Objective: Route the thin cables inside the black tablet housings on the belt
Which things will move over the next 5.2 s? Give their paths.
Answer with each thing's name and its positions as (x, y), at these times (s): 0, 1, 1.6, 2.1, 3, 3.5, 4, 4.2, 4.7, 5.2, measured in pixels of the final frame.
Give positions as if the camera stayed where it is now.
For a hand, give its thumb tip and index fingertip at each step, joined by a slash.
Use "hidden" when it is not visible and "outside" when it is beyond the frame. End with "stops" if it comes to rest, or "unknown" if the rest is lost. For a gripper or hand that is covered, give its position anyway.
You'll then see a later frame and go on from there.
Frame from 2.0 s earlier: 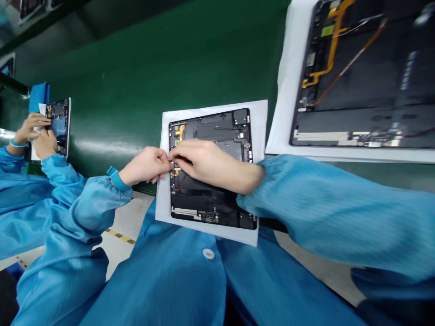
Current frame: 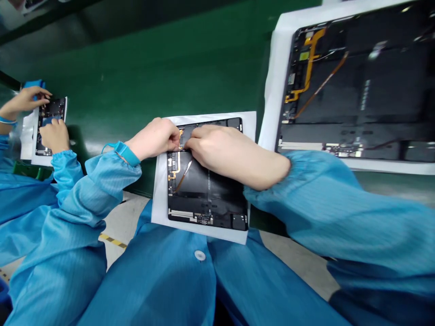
black tablet housing on white sheet: (207, 175) (207, 175) (207, 175) (193, 174) (47, 133) stops
black tablet housing on white sheet: hidden hidden hidden outside outside outside (186, 117) (201, 164) (201, 174) (204, 173)
left hand: (173, 149)/(174, 151) (168, 177)/(162, 182) (159, 197)/(145, 207) (156, 198)/(151, 214) (199, 119)/(197, 120) (200, 120)/(199, 123) (138, 134)/(155, 138) (168, 185)/(169, 186) (178, 161)/(176, 161) (152, 170)/(154, 163)
right hand: (193, 146)/(193, 154) (196, 152)/(195, 157) (197, 151)/(196, 157) (197, 145)/(193, 148) outside outside (220, 132)/(241, 144) (232, 189)/(252, 201) (214, 161)/(223, 170) (168, 129)/(173, 131)

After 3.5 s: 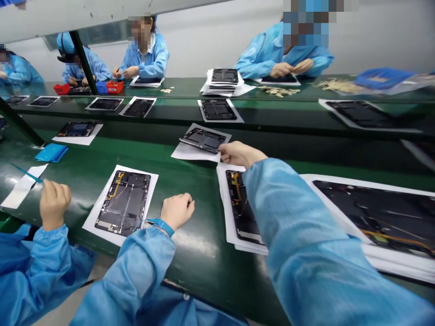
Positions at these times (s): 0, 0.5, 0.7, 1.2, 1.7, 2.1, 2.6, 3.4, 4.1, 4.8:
black tablet housing on white sheet: (204, 139) (192, 204) (201, 244) (201, 254) stops
left hand: (194, 204)/(193, 207) (153, 206)/(163, 211) (173, 260)/(171, 262) (179, 237)/(176, 236) (154, 241)/(155, 234) (164, 234)/(164, 235) (166, 228)/(164, 231) stops
right hand: (217, 152)/(220, 150) (214, 220)/(228, 232) (230, 275)/(248, 292) (211, 243)/(218, 253) (172, 206)/(174, 208) (177, 207)/(175, 210) (179, 222)/(176, 224) (175, 220)/(171, 224) (173, 220)/(168, 223) (175, 220)/(166, 220)

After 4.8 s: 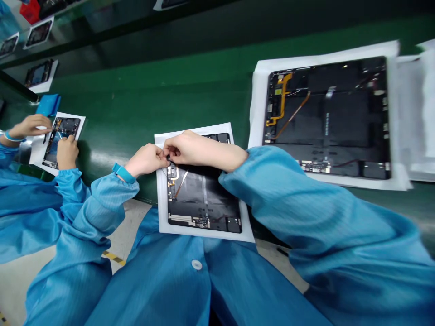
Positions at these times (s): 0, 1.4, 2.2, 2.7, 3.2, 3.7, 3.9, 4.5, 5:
left hand: (167, 165)/(161, 167) (170, 159)/(172, 162) (171, 156)/(173, 161) (181, 158)/(181, 162) (179, 156)/(181, 160) (182, 154)/(181, 161) (184, 153)/(182, 160) (166, 175)/(166, 176) (168, 188)/(163, 193)
right hand: (175, 156)/(166, 158) (191, 165)/(186, 167) (192, 162)/(190, 166) (192, 162)/(190, 164) (192, 161)/(190, 166) (194, 163)/(191, 167) (196, 159)/(191, 162) (171, 185)/(173, 187) (175, 181)/(169, 184)

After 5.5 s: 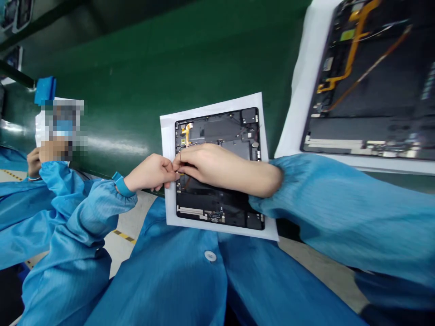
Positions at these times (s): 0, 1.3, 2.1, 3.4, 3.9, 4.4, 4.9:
left hand: (176, 178)/(170, 180) (175, 178)/(170, 179) (173, 173)/(171, 174) (174, 155)/(169, 156) (178, 150)/(170, 153) (173, 142)/(175, 145) (179, 144)/(182, 145)
right hand: (179, 168)/(177, 173) (181, 169)/(175, 172) (178, 157)/(173, 161) (181, 143)/(174, 147) (186, 141)/(177, 146) (195, 144)/(189, 150) (203, 140)/(197, 146)

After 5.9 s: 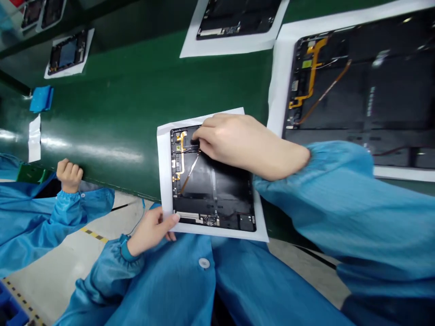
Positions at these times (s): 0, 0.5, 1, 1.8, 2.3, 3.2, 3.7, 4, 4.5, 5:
black tablet housing on white sheet: (212, 176) (143, 138) (173, 161) (174, 160) (158, 159) (51, 126) stops
black tablet housing on white sheet: (239, 16) (239, 16) (239, 16) (239, 16) (239, 16) (148, 20) (137, 3) (167, 65) (210, 178) (211, 179)
left hand: (182, 215)/(175, 224) (124, 165)/(119, 181) (142, 168)/(136, 178) (147, 162)/(144, 166) (139, 190)/(139, 202) (142, 170)/(144, 174) (102, 133)/(105, 130) (134, 157)/(149, 161) (175, 189)/(174, 185) (175, 141)/(171, 141)
right hand: (201, 140)/(195, 144) (202, 121)/(192, 124) (182, 154)/(183, 154) (180, 153)/(180, 153) (197, 163)/(193, 158) (162, 40)/(175, 35) (155, 13)/(164, 17) (202, 62)/(205, 84) (252, 212)/(254, 221) (234, 180)/(244, 187)

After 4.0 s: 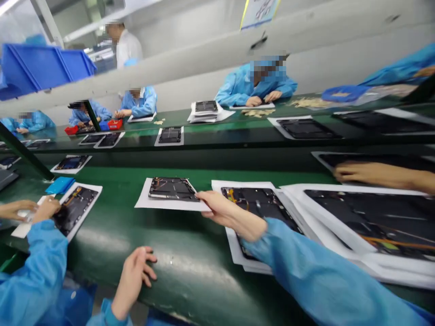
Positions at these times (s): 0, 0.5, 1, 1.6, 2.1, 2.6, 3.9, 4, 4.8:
black tablet housing on white sheet: (173, 189) (214, 285) stops
left hand: (146, 247)/(154, 254) (183, 295)/(180, 290) (177, 238)/(173, 237) (154, 248)/(155, 252) (160, 257)/(169, 251) (174, 251)/(172, 253) unknown
right hand: (191, 191)/(195, 202) outside (237, 292)/(249, 303) (174, 233)/(175, 227) (176, 238)/(178, 239) (185, 248)/(180, 249) (183, 243)/(177, 247) (189, 247)/(184, 250) (198, 254)/(193, 254)

